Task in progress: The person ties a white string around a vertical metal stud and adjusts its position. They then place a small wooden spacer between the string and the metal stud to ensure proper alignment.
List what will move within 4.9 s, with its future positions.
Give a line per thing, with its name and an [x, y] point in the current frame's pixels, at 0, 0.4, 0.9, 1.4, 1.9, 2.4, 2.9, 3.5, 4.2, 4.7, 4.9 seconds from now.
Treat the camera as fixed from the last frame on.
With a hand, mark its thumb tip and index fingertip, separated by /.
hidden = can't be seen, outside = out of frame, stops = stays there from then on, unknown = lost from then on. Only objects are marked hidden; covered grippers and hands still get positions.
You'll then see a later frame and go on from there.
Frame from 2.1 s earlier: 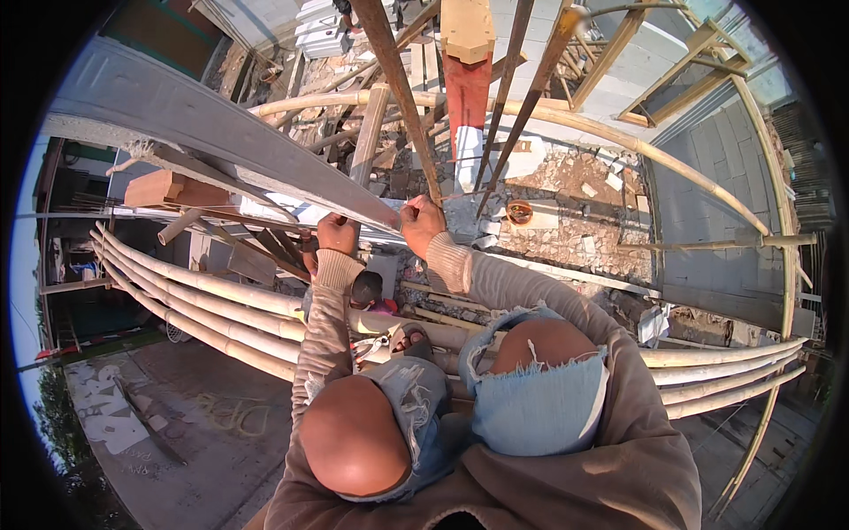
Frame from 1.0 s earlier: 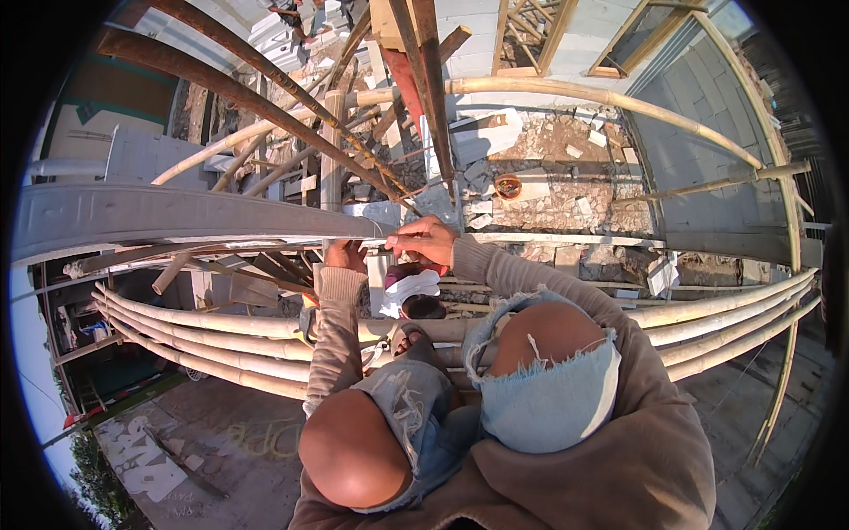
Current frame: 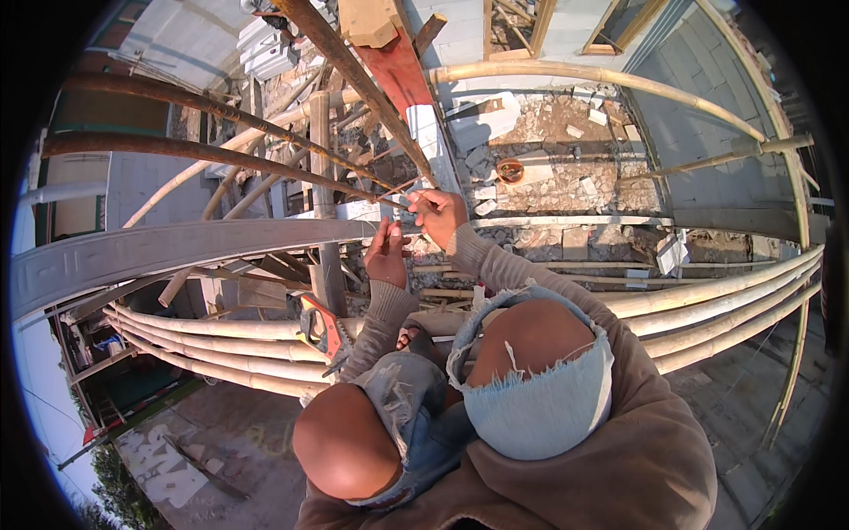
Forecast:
thin tie wire: [395, 216] [399, 205] [409, 193] [410, 192] [411, 185] [417, 183] [419, 180] [416, 184] [412, 231] hidden hidden
left hand: [386, 230]/[386, 222] [395, 211]/[394, 200] [396, 207]/[396, 202] [400, 208]/[397, 201] [406, 203]/[403, 199] [404, 204]/[402, 197] [407, 203]/[405, 197] [396, 205]/[399, 204] [365, 240]/[378, 241] [304, 233]/[304, 229] [303, 229]/[307, 230]
right hand: [410, 199]/[405, 200] [412, 196]/[408, 202] [425, 193]/[438, 198] [431, 187]/[436, 179] [427, 187]/[427, 184] [448, 183]/[432, 180] [459, 171]/[441, 165] [446, 186]/[449, 184] [439, 215]/[442, 211] [458, 209]/[460, 211] [456, 213]/[459, 216]

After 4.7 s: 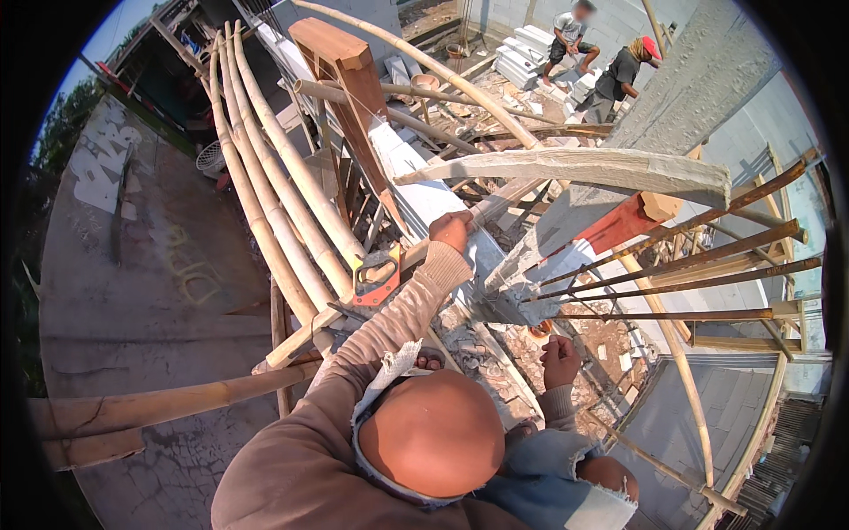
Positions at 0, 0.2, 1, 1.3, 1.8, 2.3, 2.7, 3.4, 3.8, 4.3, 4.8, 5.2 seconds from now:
thin tie wire: hidden hidden hidden hidden hidden hidden hidden hidden hidden hidden [700, 425] [806, 376]
left hand: [466, 218]/[463, 212] [469, 214]/[459, 214] [464, 217]/[469, 214] [467, 211]/[470, 209] [463, 171]/[451, 146] [383, 78]/[406, 63] outside outside outside outside [669, 455]/[711, 408] [686, 410]/[679, 407]
right hand: [553, 337]/[549, 338] [548, 337]/[544, 339] [546, 341]/[542, 345] [542, 345]/[539, 348] [528, 353]/[526, 355] [541, 371]/[541, 370] [508, 406]/[509, 405] [539, 422]/[539, 424] [542, 427]/[542, 428] [546, 427]/[545, 428] [696, 431]/[687, 424] [800, 400]/[797, 382]

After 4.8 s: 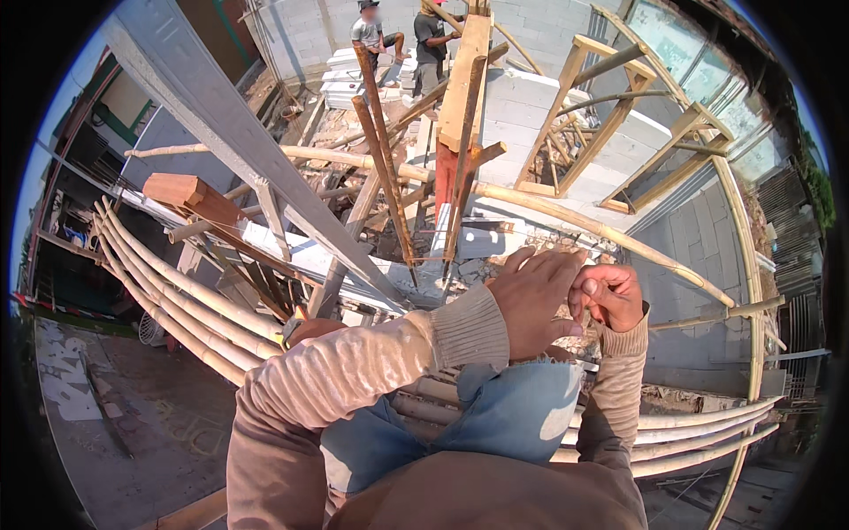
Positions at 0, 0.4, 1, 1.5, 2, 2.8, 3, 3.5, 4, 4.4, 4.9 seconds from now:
thin tie wire: [586, 276] [648, 141] [479, 197] [401, 164] [388, 229] [362, 171] [336, 163] [295, 145] [277, 205] [282, 195] [303, 186]
left hand: [571, 321]/[579, 255] [530, 276]/[530, 278] [470, 213]/[466, 180] [387, 220]/[404, 202] [391, 291]/[419, 233] [284, 205]/[233, 154] [292, 208]/[275, 144] [253, 142]/[271, 132] [287, 248]/[271, 219] [273, 236]/[258, 210] [294, 194]/[306, 141]
right hand: [591, 282]/[577, 284] [664, 165]/[642, 156] [467, 210]/[483, 181] [415, 225]/[412, 156] [425, 256]/[401, 240] [386, 197]/[372, 172] [361, 184]/[334, 151] [338, 164]/[336, 161] [290, 236]/[334, 220] [299, 205]/[331, 217] [313, 198]/[332, 200]

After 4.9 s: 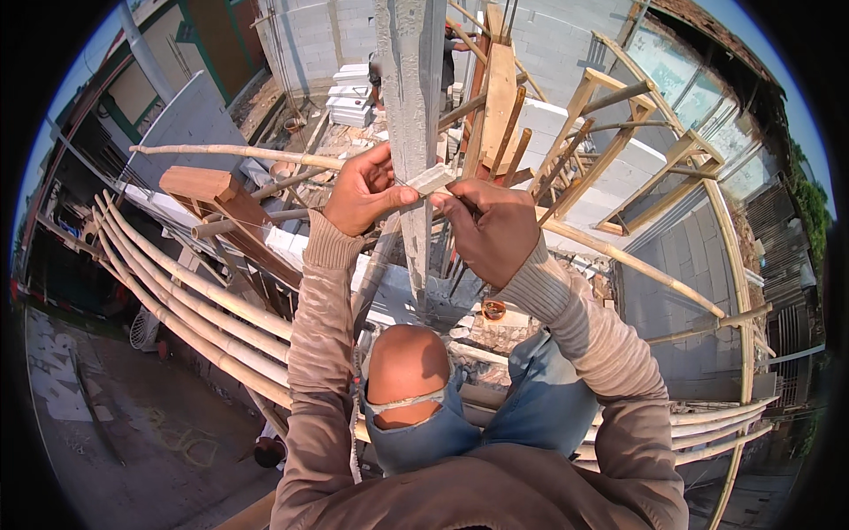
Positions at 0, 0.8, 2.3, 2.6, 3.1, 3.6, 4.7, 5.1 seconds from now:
thin tie wire: [424, 188] [418, 185] [406, 192] [406, 191] [426, 194] stops
left hand: [416, 194]/[418, 148] [423, 187]/[410, 139] [397, 149]/[417, 138] [394, 147]/[415, 142] [408, 193]/[411, 149] [411, 187]/[422, 151] [421, 187]/[431, 144] [418, 186]/[427, 144]
right hand: [445, 199]/[454, 205] [451, 247]/[449, 239] [470, 126]/[443, 106] [459, 158]/[459, 156] [465, 211]/[457, 165] [440, 205]/[449, 196] [463, 236]/[449, 207] [463, 213]/[459, 193]

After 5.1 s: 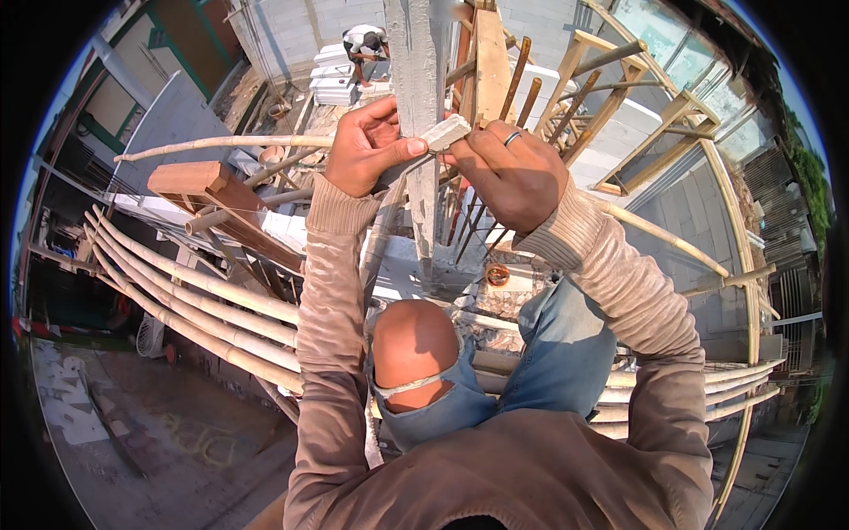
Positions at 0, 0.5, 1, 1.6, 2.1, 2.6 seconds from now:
right hand: [472, 171]/[466, 150] [445, 162]/[436, 163] [452, 200]/[474, 173] [446, 185]/[449, 186] [447, 170]/[439, 193] [475, 157]/[465, 173]

